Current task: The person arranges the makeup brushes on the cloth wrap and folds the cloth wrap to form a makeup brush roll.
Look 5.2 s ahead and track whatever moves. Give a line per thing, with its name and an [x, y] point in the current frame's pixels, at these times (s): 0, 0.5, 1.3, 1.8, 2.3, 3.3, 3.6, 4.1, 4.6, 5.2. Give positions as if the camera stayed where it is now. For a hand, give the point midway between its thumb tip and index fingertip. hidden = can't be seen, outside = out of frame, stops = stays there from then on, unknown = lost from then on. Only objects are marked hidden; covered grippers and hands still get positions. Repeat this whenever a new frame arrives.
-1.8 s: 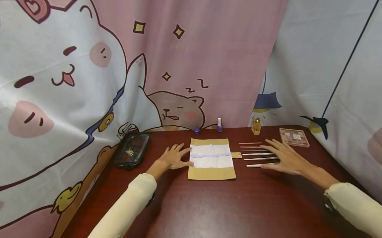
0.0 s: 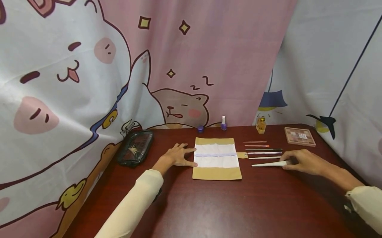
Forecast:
large pale mint powder brush: [272, 165] [272, 166] [273, 161] [268, 154] [261, 148] [237, 141] [230, 139] [217, 137] [207, 136] [201, 139]
right hand: [287, 165] [287, 166] [285, 163] [280, 151] [268, 137] [242, 127] [234, 124] [221, 123] [210, 122] [204, 128]

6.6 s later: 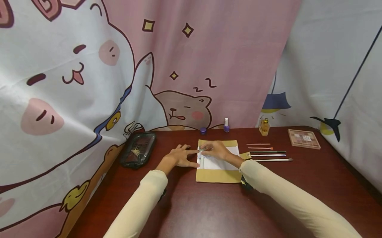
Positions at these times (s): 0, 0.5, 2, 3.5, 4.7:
right hand: [206, 151] [206, 153] [251, 143] [289, 162] [279, 134]

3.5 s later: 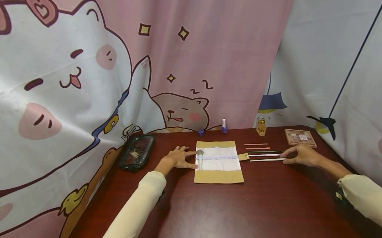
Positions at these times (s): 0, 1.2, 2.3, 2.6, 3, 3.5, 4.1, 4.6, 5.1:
slim pale mint makeup brush: [269, 160] [267, 151] [233, 140] [221, 138] [213, 139] [209, 140] [208, 147] [208, 157] [207, 161]
right hand: [286, 161] [276, 134] [236, 125] [226, 124] [216, 125] [212, 127] [211, 136] [212, 145] [211, 152]

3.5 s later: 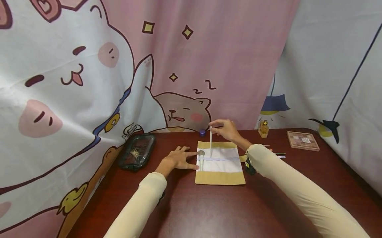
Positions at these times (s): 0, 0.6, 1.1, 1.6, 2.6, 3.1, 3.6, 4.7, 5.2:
slim pale mint makeup brush: [211, 141] [210, 148] [209, 158] [209, 162] stops
slim lavender-white makeup brush: [281, 157] [281, 157] [281, 157] [281, 157] [281, 157] [281, 157] [281, 157] [266, 159] [266, 158]
right hand: [214, 128] [213, 136] [213, 146] [213, 153] [222, 152] [243, 150] [267, 150] [284, 158] [285, 154]

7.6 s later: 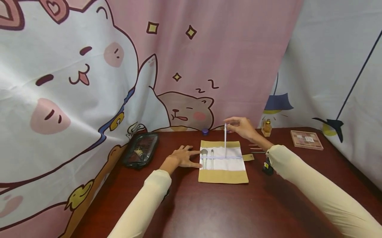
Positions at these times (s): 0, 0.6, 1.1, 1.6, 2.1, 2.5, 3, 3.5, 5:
slim lavender-white makeup brush: [226, 140] [221, 144] [220, 149] [220, 158] [220, 161] stops
right hand: [229, 124] [224, 131] [224, 138] [224, 148] [225, 153] [224, 155] [226, 156] [236, 150] [281, 149]

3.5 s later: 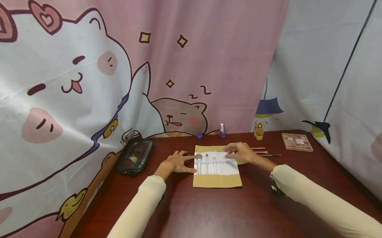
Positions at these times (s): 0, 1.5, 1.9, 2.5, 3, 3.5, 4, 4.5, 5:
slim dark green makeup brush: [266, 155] [266, 155] [261, 156] [257, 160] [250, 148] [239, 145] [229, 146] [222, 144] [219, 148]
right hand: [229, 154] [273, 151] [278, 154] [279, 156] [266, 139] [245, 130] [233, 131] [228, 129] [223, 134]

